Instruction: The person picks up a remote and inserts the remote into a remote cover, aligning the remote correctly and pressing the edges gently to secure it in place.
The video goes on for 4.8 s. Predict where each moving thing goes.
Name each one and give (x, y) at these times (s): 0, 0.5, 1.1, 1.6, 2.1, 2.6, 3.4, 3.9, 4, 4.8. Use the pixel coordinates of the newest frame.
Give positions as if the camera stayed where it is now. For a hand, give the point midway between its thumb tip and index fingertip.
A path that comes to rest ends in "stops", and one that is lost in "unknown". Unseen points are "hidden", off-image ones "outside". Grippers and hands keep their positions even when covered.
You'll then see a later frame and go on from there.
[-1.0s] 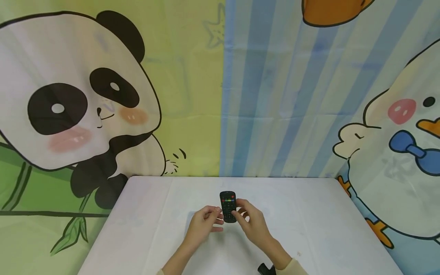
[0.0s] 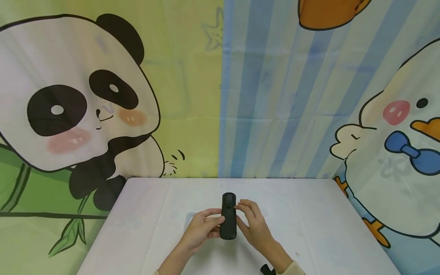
black remote control: (228, 216) (226, 217) (220, 215) (206, 204) (201, 205) (199, 207) (201, 209) (219, 202) (221, 202) (217, 195)
translucent silicone remote cover: (189, 220) (189, 220) (189, 220) (189, 220) (189, 220) (178, 227) (175, 228) (203, 222) (207, 223) (227, 218)
left hand: (222, 216) (220, 218) (197, 221) (181, 225) (183, 225) (184, 225) (189, 222) (207, 218) (211, 219) (216, 211)
right hand: (233, 212) (229, 209) (221, 209) (209, 199) (202, 199) (201, 203) (202, 205) (220, 198) (222, 198) (229, 205)

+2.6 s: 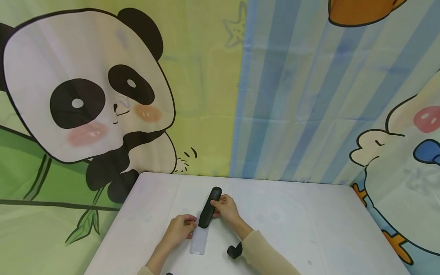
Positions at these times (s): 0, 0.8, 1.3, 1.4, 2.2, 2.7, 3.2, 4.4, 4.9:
black remote control: (210, 207) (212, 209) (232, 204) (234, 204) (229, 196) (226, 197) (224, 200) (235, 204) (238, 212)
translucent silicone remote cover: (199, 235) (201, 237) (222, 232) (225, 233) (235, 229) (235, 230) (235, 229) (235, 237) (237, 247)
left hand: (194, 224) (199, 221) (219, 219) (222, 220) (228, 212) (227, 213) (227, 214) (230, 222) (232, 228)
right hand: (211, 202) (213, 204) (232, 200) (235, 200) (243, 208) (236, 219) (235, 221) (241, 207) (239, 191)

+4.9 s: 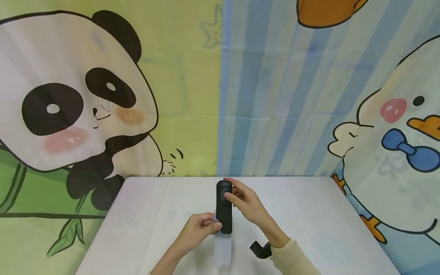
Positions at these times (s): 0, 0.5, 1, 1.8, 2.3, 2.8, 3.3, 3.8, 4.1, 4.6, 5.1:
black remote control: (224, 208) (223, 209) (222, 212) (220, 216) (220, 217) (219, 218) (220, 207) (217, 208) (214, 203) (220, 208) (217, 207)
translucent silicone remote cover: (223, 241) (222, 233) (222, 231) (220, 226) (220, 224) (219, 224) (218, 211) (216, 204) (213, 199) (220, 205) (217, 204)
left hand: (220, 224) (217, 216) (217, 214) (216, 210) (216, 209) (216, 208) (209, 207) (212, 210) (212, 207) (216, 211) (219, 219)
right hand: (225, 187) (223, 188) (220, 191) (219, 195) (218, 197) (219, 199) (219, 208) (217, 220) (223, 218) (225, 213) (224, 213)

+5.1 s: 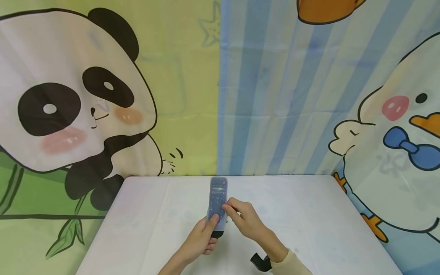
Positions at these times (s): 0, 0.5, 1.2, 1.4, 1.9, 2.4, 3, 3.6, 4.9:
black remote control: (217, 207) (219, 204) (233, 212) (236, 209) (235, 208) (224, 208) (222, 203) (227, 212) (217, 217)
translucent silicone remote cover: (217, 204) (219, 202) (233, 209) (236, 207) (235, 206) (224, 205) (222, 200) (227, 210) (217, 224)
left hand: (219, 219) (219, 218) (221, 229) (224, 233) (225, 231) (228, 217) (223, 210) (218, 212) (217, 215)
right hand: (224, 213) (226, 218) (230, 197) (234, 194) (230, 192) (228, 203) (228, 209) (227, 204) (229, 215)

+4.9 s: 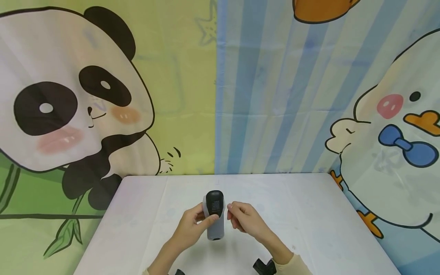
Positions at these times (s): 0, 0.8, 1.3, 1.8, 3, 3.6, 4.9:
black remote control: (215, 215) (216, 224) (216, 225) (214, 230) (214, 216) (220, 223) (221, 226)
translucent silicone remote cover: (215, 222) (216, 230) (216, 230) (212, 236) (212, 220) (220, 228) (222, 229)
left hand: (216, 213) (216, 218) (217, 221) (219, 225) (218, 216) (216, 222) (206, 203)
right hand: (227, 213) (226, 223) (226, 216) (223, 222) (222, 213) (220, 211) (219, 219)

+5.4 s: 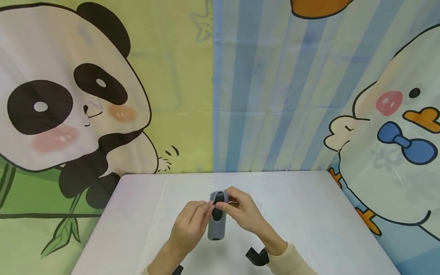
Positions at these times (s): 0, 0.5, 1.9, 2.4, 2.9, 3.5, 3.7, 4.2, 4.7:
black remote control: (217, 215) (214, 215) (207, 230) (209, 220) (215, 227) (217, 228) (218, 225) (219, 226) (220, 240)
translucent silicone remote cover: (217, 218) (213, 218) (206, 232) (208, 221) (214, 229) (217, 231) (218, 227) (218, 228) (219, 243)
left hand: (211, 209) (217, 216) (210, 234) (214, 220) (220, 221) (220, 231) (221, 229) (221, 227) (206, 226)
right hand: (216, 205) (214, 208) (229, 228) (220, 216) (226, 215) (233, 215) (232, 212) (222, 217) (220, 228)

